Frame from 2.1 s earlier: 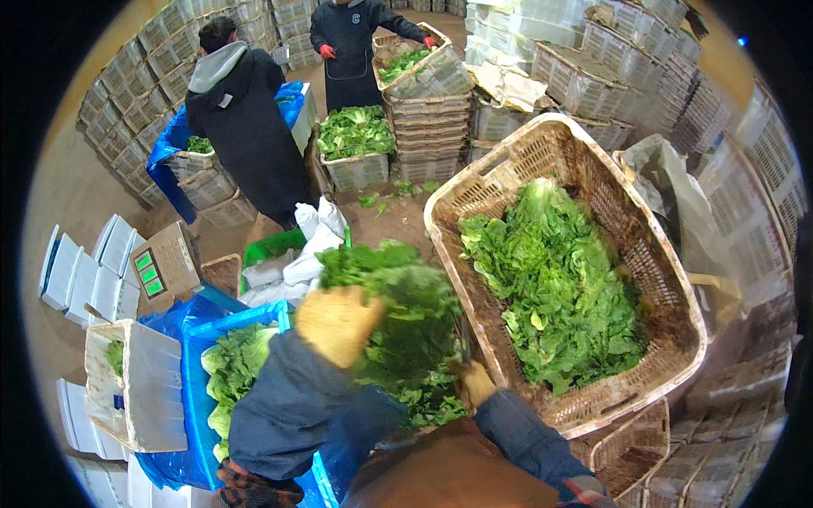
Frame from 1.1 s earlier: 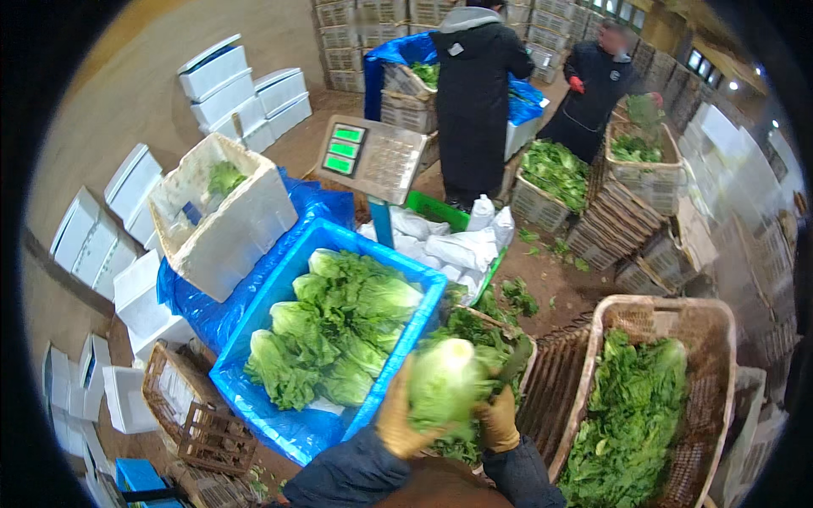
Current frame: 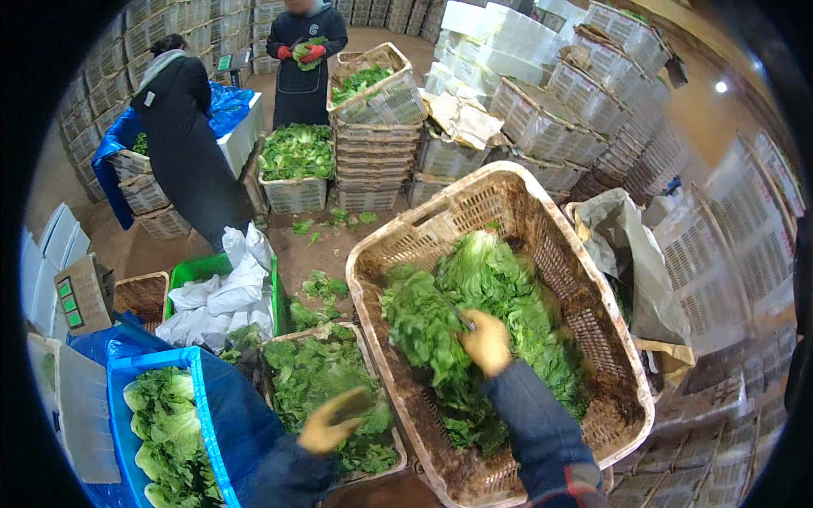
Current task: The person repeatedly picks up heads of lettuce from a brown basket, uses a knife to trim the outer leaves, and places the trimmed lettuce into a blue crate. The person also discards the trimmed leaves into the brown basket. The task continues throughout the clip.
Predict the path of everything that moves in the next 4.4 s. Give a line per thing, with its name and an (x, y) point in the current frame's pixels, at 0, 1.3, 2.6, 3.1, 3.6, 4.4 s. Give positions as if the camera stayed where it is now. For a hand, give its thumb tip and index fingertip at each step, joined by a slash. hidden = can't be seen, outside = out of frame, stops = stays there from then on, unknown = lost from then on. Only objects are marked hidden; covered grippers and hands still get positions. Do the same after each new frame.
knife: (464, 320) (385, 425) (390, 409) (366, 401) (375, 401) (309, 404)
head of lettuce: (429, 324) (301, 503) (232, 423) (241, 432) (317, 441) (173, 496)
left hand: (355, 422)/(350, 388) outside/(306, 478) (197, 427)/(195, 413) (213, 425)/(219, 400) (249, 462)/(212, 413) outside/(160, 482)
right hand: (459, 336)/(467, 317) (371, 453)/(373, 436) (340, 434)/(343, 410) (358, 430)/(370, 383) (352, 433)/(336, 417) (315, 423)/(309, 388)

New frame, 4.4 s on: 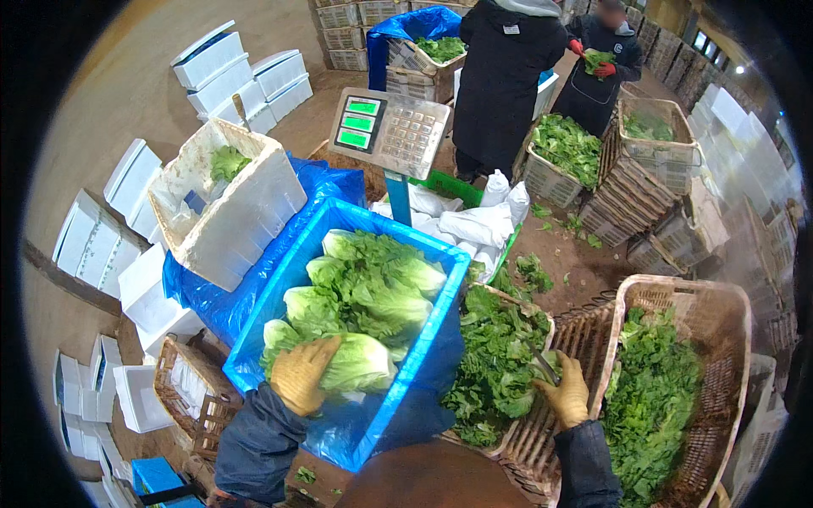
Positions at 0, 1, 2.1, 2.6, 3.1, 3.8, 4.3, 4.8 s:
knife: (544, 366) (626, 412) hidden (611, 401) (615, 399) (622, 397) (505, 395) (450, 385)
head of lettuce: (349, 362) hidden (370, 343) stops
head of lettuce: hidden (634, 393) (483, 455) (567, 421) (497, 371) (563, 391) (452, 420) (346, 397)
left hand: (328, 389)/(336, 339) (381, 352)/(392, 321) (454, 469)/(469, 423) (523, 464)/(551, 385) (448, 345)/(452, 337) (499, 413)/(503, 384) (440, 455)/(430, 377) (329, 421)/(349, 374)
right hand: (535, 383)/(554, 354) (625, 419)/(631, 409) (558, 441)/(555, 432) (580, 419)/(574, 399) (537, 411)/(555, 375) (588, 403)/(594, 384) (488, 416)/(483, 399) (479, 387)/(497, 350)

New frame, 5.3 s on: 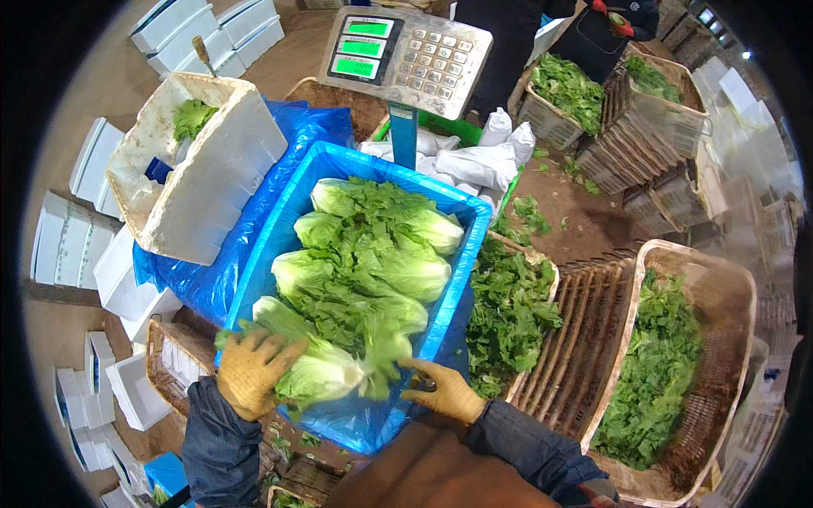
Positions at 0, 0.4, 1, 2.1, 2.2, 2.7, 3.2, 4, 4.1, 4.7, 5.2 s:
knife: (431, 354) (388, 343) (505, 355) hidden hidden (653, 309) (622, 327) (532, 367) (518, 372) (595, 351) (610, 359)
head of lettuce: (318, 368) (329, 376) (330, 364) (365, 329) (377, 334) (386, 341) (400, 351) (400, 351) (400, 351) hidden hidden
head of lettuce: hidden hidden hidden hidden hidden (643, 295) (650, 300) (486, 374) (482, 387) (546, 375) (506, 308)
left hand: (290, 397)/(302, 342) (319, 400)/(318, 343) (325, 377)/(330, 324) (367, 353)/(379, 346) (361, 360)/(368, 350) (444, 340)/(440, 308) (560, 406)/(572, 385) (465, 387)/(483, 342) (462, 396)/(480, 352) (515, 394)/(545, 321) (476, 298)/(480, 289)
right hand: (404, 396)/(404, 361) (379, 385)/(365, 354) (475, 359)/(466, 343) (379, 320)/(378, 300) (374, 336)/(373, 317) (658, 317)/(668, 298) (669, 323)/(674, 301) (555, 387)/(562, 352) (549, 386)/(550, 356) (588, 374)/(582, 350) (591, 375)/(580, 351)

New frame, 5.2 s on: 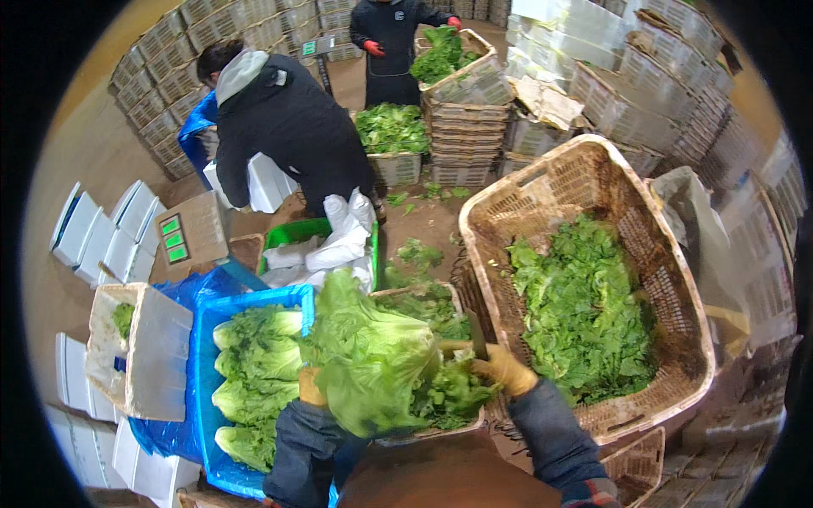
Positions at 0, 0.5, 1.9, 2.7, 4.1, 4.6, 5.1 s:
knife: (478, 338) (450, 305) (300, 394) (247, 450) (558, 279) (367, 419) (450, 354)
head of lettuce: (368, 356) (360, 377) (268, 463) hidden hidden hidden hidden
head of lettuce: hidden hidden hidden hidden (463, 292) (371, 441) (417, 401)
left hand: (334, 362)/(340, 353) (316, 373)/(328, 366) (269, 472)/(262, 443) (299, 479)/(302, 460) (452, 316)/(440, 250) (364, 459)/(359, 416) (401, 420)/(378, 354)
right hand: (459, 364)/(446, 350) (440, 317)/(441, 312) (308, 437)/(298, 417) (267, 442)/(256, 433) (559, 293)/(549, 257) (412, 413)/(399, 387) (457, 383)/(449, 363)

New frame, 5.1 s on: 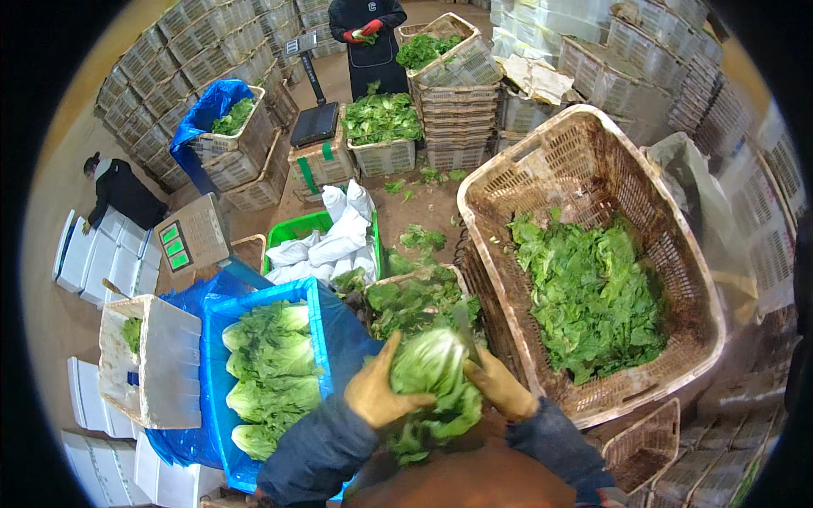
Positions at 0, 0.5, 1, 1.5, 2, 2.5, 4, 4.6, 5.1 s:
knife: (466, 335) (493, 316) (507, 310) (510, 278) (481, 285) (504, 265) (402, 304) (585, 244) (548, 279)
head of lettuce: (432, 384) (417, 327) (375, 322) (388, 343) (386, 329) (423, 302) (246, 319) hidden hidden
head of lettuce: hidden hidden hidden hidden hidden hidden hidden (570, 248) (583, 214)
left hand: (416, 403)/(393, 335) (397, 352)/(379, 320) (336, 316)/(356, 300) (326, 341)/(331, 326) (333, 321)/(354, 300) (399, 313)/(406, 293) (269, 313)/(237, 337) (448, 259)/(444, 235) (581, 212)/(583, 211)
right hand: (472, 364)/(464, 344) (479, 337)/(467, 327) (494, 317)/(503, 292) (475, 305)/(472, 306) (461, 318)/(453, 297) (471, 293)/(475, 281) (389, 318)/(394, 305) (593, 264)/(596, 245) (590, 236)/(601, 217)

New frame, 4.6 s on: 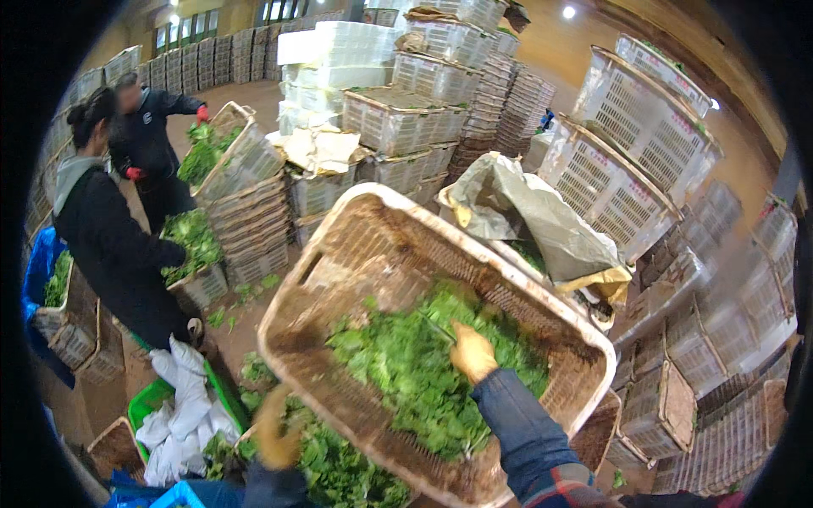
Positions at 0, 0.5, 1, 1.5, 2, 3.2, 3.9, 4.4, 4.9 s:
knife: (442, 333) (412, 402) (364, 500) outside (412, 442) (350, 427) outside outside (296, 446)
head of lettuce: (426, 343) (430, 299) outside outside outside outside outside outside outside
left hand: (297, 420)/(282, 395) (427, 298)/(429, 292) outside/(290, 505) outside outside/(278, 504) outside/(244, 489) outside outside outside
right hand: (457, 351)/(454, 328) (445, 322)/(451, 294) (405, 493)/(367, 466) outside (411, 473)/(374, 467) (343, 458)/(345, 446) outside outside (317, 465)/(306, 438)

